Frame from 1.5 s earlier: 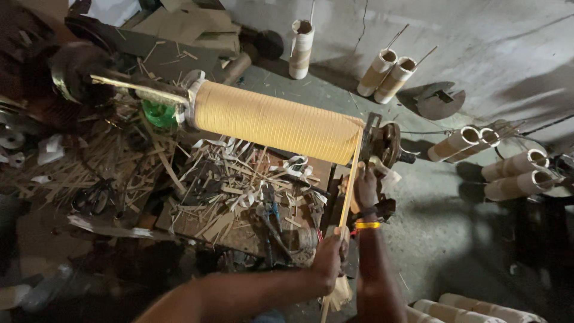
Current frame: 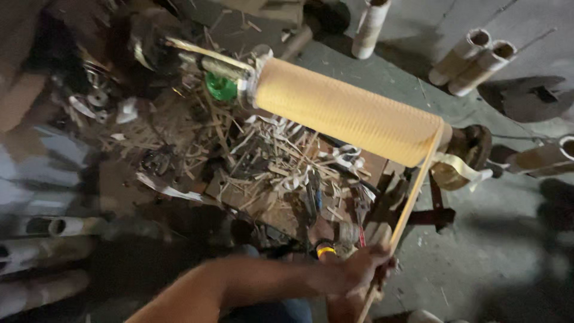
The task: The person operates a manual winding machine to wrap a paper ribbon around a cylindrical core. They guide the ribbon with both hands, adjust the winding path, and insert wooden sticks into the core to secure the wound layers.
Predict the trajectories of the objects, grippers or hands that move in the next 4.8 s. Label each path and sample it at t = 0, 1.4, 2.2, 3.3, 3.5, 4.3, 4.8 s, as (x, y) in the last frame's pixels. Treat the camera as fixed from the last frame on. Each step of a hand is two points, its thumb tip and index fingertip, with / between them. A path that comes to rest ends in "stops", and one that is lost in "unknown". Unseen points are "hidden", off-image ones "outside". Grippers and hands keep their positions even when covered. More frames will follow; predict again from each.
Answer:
long tan paper ribbon: (408, 206) (404, 193) stops
left hand: (391, 254)/(394, 266) (256, 173)/(258, 171) (240, 145)/(244, 144) (270, 89)/(271, 86) (268, 91)/(269, 86) (267, 97)/(269, 90) (267, 98)/(272, 95)
right hand: (311, 219)/(316, 208) (414, 137)/(441, 130) (281, 143)/(287, 119) (513, 114)/(497, 131) (511, 115)/(504, 132) (514, 126)/(506, 135) (515, 132)/(512, 134)

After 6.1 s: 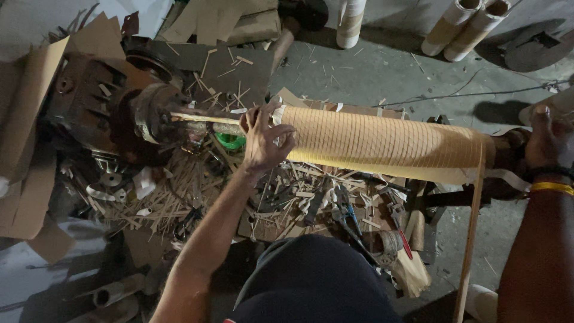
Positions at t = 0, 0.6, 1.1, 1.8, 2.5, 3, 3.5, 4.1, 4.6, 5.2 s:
left hand: (288, 139)/(290, 133) (291, 138)/(296, 134) (300, 138)/(296, 136) (305, 141)/(303, 137) (308, 139)/(310, 137) (313, 140)/(316, 136) (321, 142)/(316, 139) (322, 142)/(322, 139) (326, 141)/(326, 138) (335, 141)/(330, 138)
right hand: (540, 107)/(529, 117) (534, 115)/(534, 126) (536, 121)/(532, 125) (537, 118)/(535, 122) (534, 115)/(530, 123) (534, 117)/(530, 124) (535, 117)/(527, 126) (533, 114)/(527, 124) (531, 113)/(522, 128) (531, 112)/(522, 130)

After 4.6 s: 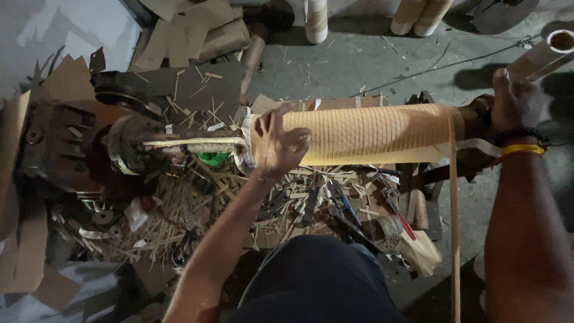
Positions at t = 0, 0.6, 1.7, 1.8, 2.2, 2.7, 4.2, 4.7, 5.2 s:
left hand: (304, 141)/(304, 138) (313, 139)/(307, 138) (321, 138)/(322, 132) (320, 140)/(322, 135) (324, 139)/(322, 139) (326, 141)/(330, 135) (339, 137)/(340, 131) (347, 135)/(344, 128) (345, 137)/(349, 132)
right hand: (500, 76)/(495, 92) (499, 75)/(496, 94) (498, 75)/(494, 88) (498, 75)/(494, 86) (497, 74)/(491, 84) (495, 75)/(490, 92) (492, 73)/(485, 86) (491, 72)/(485, 75) (490, 71)/(483, 80)

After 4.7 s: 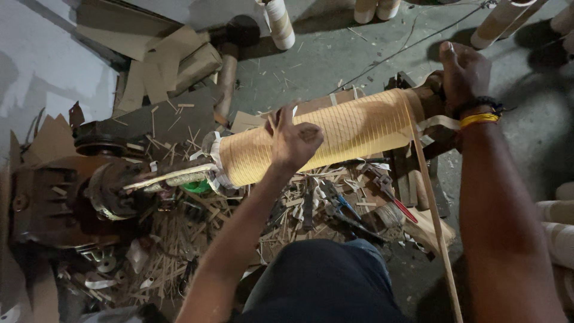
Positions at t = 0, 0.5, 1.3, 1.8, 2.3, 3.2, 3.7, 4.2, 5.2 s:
left hand: (322, 136)/(317, 130) (320, 138)/(323, 133) (327, 135)/(329, 131) (335, 136)/(331, 129) (339, 132)/(335, 129) (346, 128)/(338, 127) (348, 129)/(349, 124) (357, 126)/(349, 123) (366, 121)/(360, 105)
right hand: (445, 46)/(442, 48) (443, 45)/(442, 54) (443, 45)/(438, 49) (442, 46)/(440, 49) (441, 44)/(440, 62) (438, 45)/(437, 58) (438, 45)/(438, 57) (438, 45)/(434, 52) (435, 46)/(430, 56)

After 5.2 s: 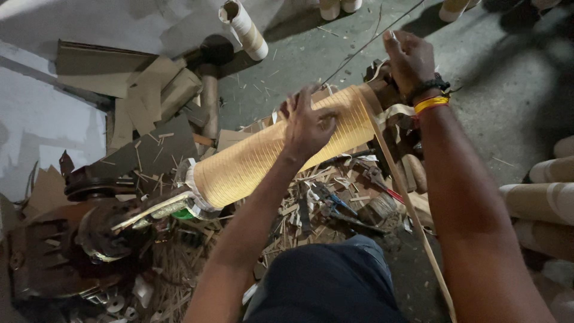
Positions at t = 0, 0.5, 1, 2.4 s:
left hand: (337, 120)/(328, 106) (341, 116)/(332, 116) (339, 118)/(341, 114) (350, 109)/(344, 102)

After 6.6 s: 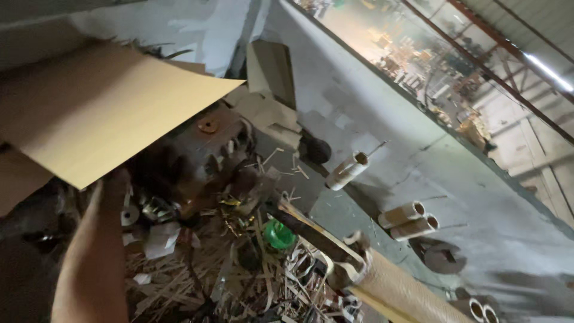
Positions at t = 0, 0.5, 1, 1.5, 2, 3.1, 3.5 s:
bundle of thin wooden sticks: hidden hidden (155, 282) (276, 317) outside outside outside
left hand: (125, 155)/(121, 163) (85, 199)/(90, 210) outside outside (260, 300)/(257, 292) outside outside

